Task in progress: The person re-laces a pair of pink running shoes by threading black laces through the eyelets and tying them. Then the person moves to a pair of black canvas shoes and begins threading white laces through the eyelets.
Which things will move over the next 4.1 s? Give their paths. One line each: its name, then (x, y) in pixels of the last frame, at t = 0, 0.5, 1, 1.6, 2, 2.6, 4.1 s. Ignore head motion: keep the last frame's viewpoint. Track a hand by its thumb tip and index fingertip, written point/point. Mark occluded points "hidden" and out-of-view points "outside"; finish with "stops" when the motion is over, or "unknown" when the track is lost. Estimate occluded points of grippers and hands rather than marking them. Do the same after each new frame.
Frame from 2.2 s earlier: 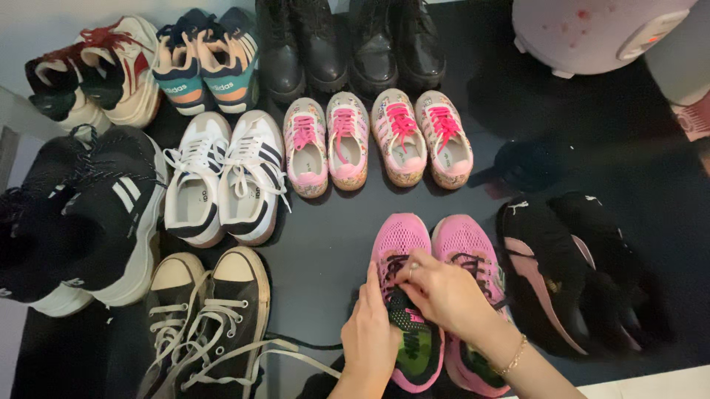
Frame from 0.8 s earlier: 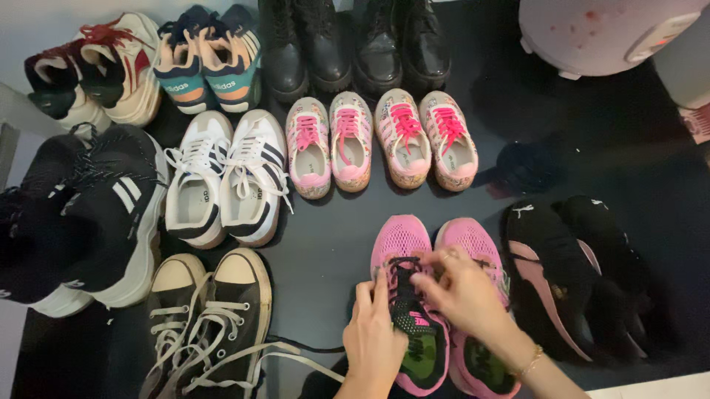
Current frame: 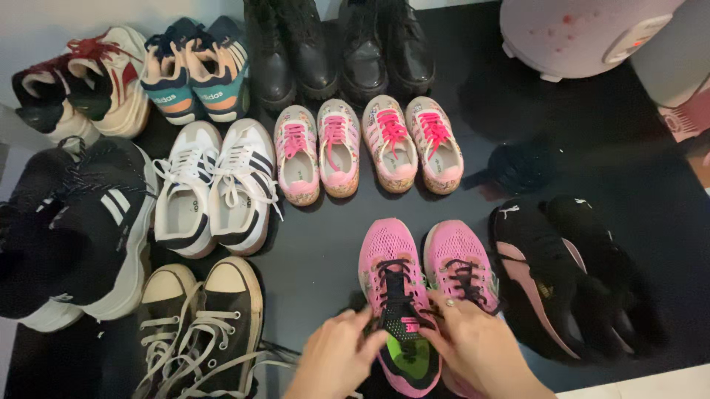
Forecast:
black shoelace: (394, 290) (403, 299) (411, 298) (400, 293) (399, 294) (405, 299) (406, 292)
left hand: (377, 332)/(370, 314) (351, 307)/(338, 319) (397, 274)/(395, 282) (390, 280)/(395, 310) (385, 261)/(395, 264) (336, 286)/(323, 282) (399, 276)/(401, 268)
right hand: (426, 332)/(427, 302) (462, 295)/(454, 309) (410, 295)/(404, 279) (430, 324)/(402, 293) (418, 329)/(397, 303) (519, 327)/(486, 299) (406, 299)/(401, 292)

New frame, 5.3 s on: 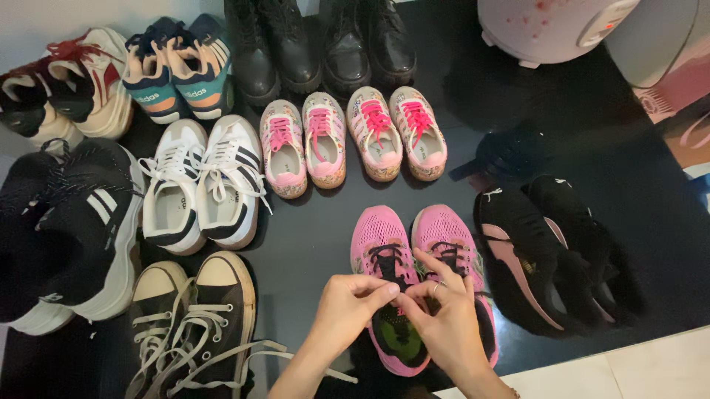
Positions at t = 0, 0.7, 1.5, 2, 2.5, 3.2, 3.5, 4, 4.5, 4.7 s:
pink running shoe: (389, 286) (389, 286) (375, 303) (401, 297) (406, 291) (396, 320) stops
pink running shoe: (461, 282) (461, 282) (435, 297) (460, 291) (467, 286) (458, 316) stops
black shoelace: (392, 279) (390, 295) (396, 299) stops
black canvas shoe: (155, 330) (155, 330) (155, 330) (155, 330) (155, 330) (155, 330) (155, 330) (155, 330) (227, 339) (215, 345)
black canvas shoe: (216, 328) (216, 328) (216, 328) (216, 328) (216, 328) (216, 328) (216, 328) (216, 328) (296, 338) (286, 340)
left hand: (391, 289)/(392, 291) (352, 290)/(343, 290) (364, 329)/(336, 280) (386, 317)/(361, 267) (393, 323)/(365, 266) (359, 268)/(326, 224) (309, 282)/(276, 236) (274, 277)/(242, 232) (260, 342)/(217, 295) (212, 393)/(187, 345)
right hand: (398, 299)/(406, 301) (443, 314)/(447, 307) (457, 307)/(449, 267) (486, 299)/(472, 264) (494, 309)/(480, 258) (408, 276)/(441, 226) (369, 292)/(402, 239) (312, 289)/(347, 239) (262, 389)/(321, 306) outside/(301, 352)

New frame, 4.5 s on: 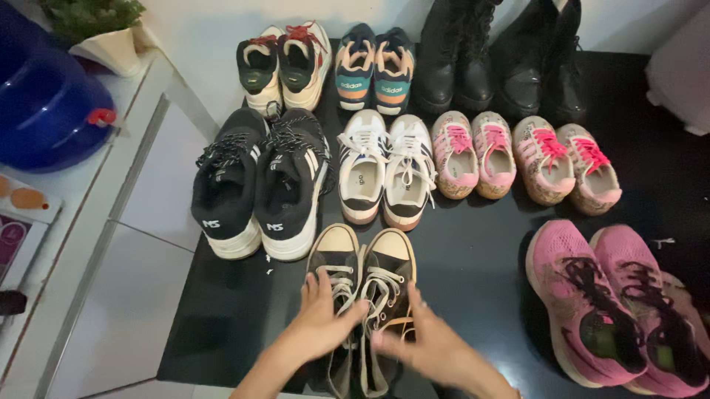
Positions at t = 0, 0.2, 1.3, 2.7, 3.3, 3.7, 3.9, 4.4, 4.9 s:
black canvas shoe: (332, 304) (310, 316) (311, 307) (328, 314) stops
black canvas shoe: (387, 308) (367, 317) (361, 309) (385, 313) (387, 309) stops
left hand: (366, 303)/(318, 269) (321, 348)/(283, 316) (325, 344)/(313, 304) (342, 346)/(326, 307) (335, 351)/(306, 328) (362, 346)/(326, 319) (369, 324)/(319, 285) (365, 272)/(324, 222) (372, 340)/(359, 324)
right hand: (378, 336)/(410, 279) (349, 376)/(385, 325) (385, 343)/(364, 308) (420, 339)/(427, 319) (434, 344)/(426, 315) (429, 351)/(417, 313) (406, 333)/(411, 286) (403, 280)/(413, 238) (416, 327)/(415, 310)

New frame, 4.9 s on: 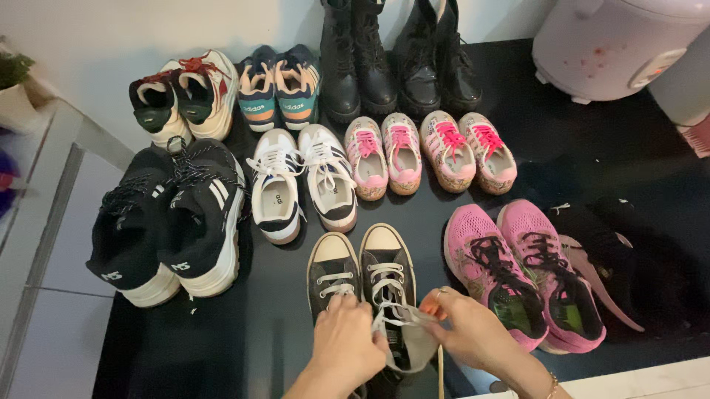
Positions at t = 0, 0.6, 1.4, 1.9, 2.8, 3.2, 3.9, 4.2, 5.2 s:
white shoelace: (387, 287) (406, 297) (419, 289) (397, 297) (393, 290) (394, 293) (393, 287) (389, 296) (390, 293)
left hand: (378, 338)/(364, 322) (404, 310)/(402, 300) (430, 323)/(421, 303) (406, 281)/(398, 281) (396, 343)/(396, 324) (388, 321)/(394, 326) (399, 318)/(395, 312) (375, 307)/(374, 294) (390, 338)/(371, 329)
right hand: (422, 325)/(421, 308) (417, 311)/(417, 307) (421, 281)/(417, 274) (419, 324)/(416, 315) (423, 325)/(413, 324) (413, 326)/(413, 325) (424, 315)/(425, 306) (421, 325)/(415, 309) (406, 320)/(406, 310)

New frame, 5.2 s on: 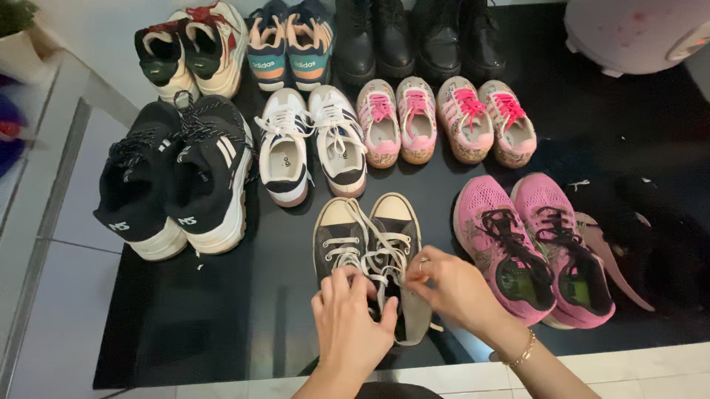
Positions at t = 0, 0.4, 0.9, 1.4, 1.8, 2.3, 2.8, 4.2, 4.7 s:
white shoelace: (394, 259) (408, 259) (386, 254) (390, 251) (382, 252) (378, 254) (370, 256) (374, 241) (384, 260)
left hand: (390, 304)/(372, 295) (381, 304)/(369, 287) (386, 304)/(375, 300) (387, 303)/(375, 303) (385, 302)/(374, 303) (387, 303)/(376, 301) (392, 301)/(380, 296) (392, 288)/(381, 281) (379, 294)/(374, 292)
right hand: (408, 289)/(408, 279) (492, 202)/(486, 205) (393, 271)/(386, 264) (409, 256)/(396, 235) (395, 254)/(393, 246) (384, 278)/(383, 273) (391, 275)/(375, 269) (395, 256)/(395, 253) (405, 271)/(396, 250)

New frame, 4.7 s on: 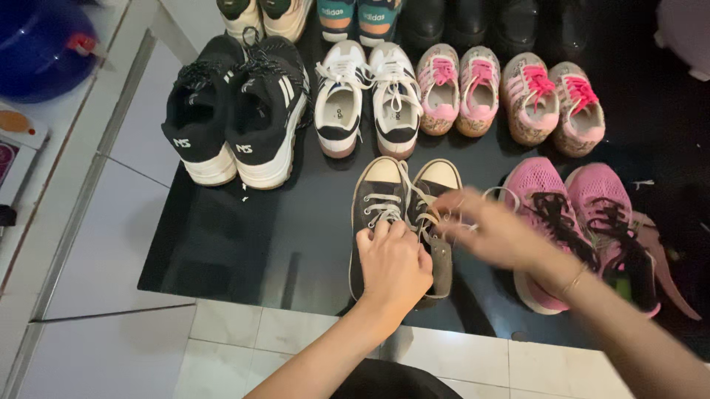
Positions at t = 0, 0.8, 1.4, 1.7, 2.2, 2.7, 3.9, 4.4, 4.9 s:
white shoelace: (435, 215) (440, 212) (440, 212) (445, 212) (439, 221) (427, 207) (440, 221) (438, 204) (416, 203)
left hand: (421, 250)/(416, 248) (412, 256)/(403, 252) (399, 248)/(386, 254) (415, 244)/(397, 243) (395, 242)/(391, 244) (400, 237)/(397, 240) (410, 232)/(398, 233) stops
right hand: (450, 233)/(443, 212) (430, 256)/(446, 268) (474, 274)/(484, 274) (450, 231)/(454, 229) (458, 224)/(467, 226) (439, 234)/(437, 232) (473, 210)/(470, 189) (459, 193)/(459, 188) (417, 217)/(406, 205)

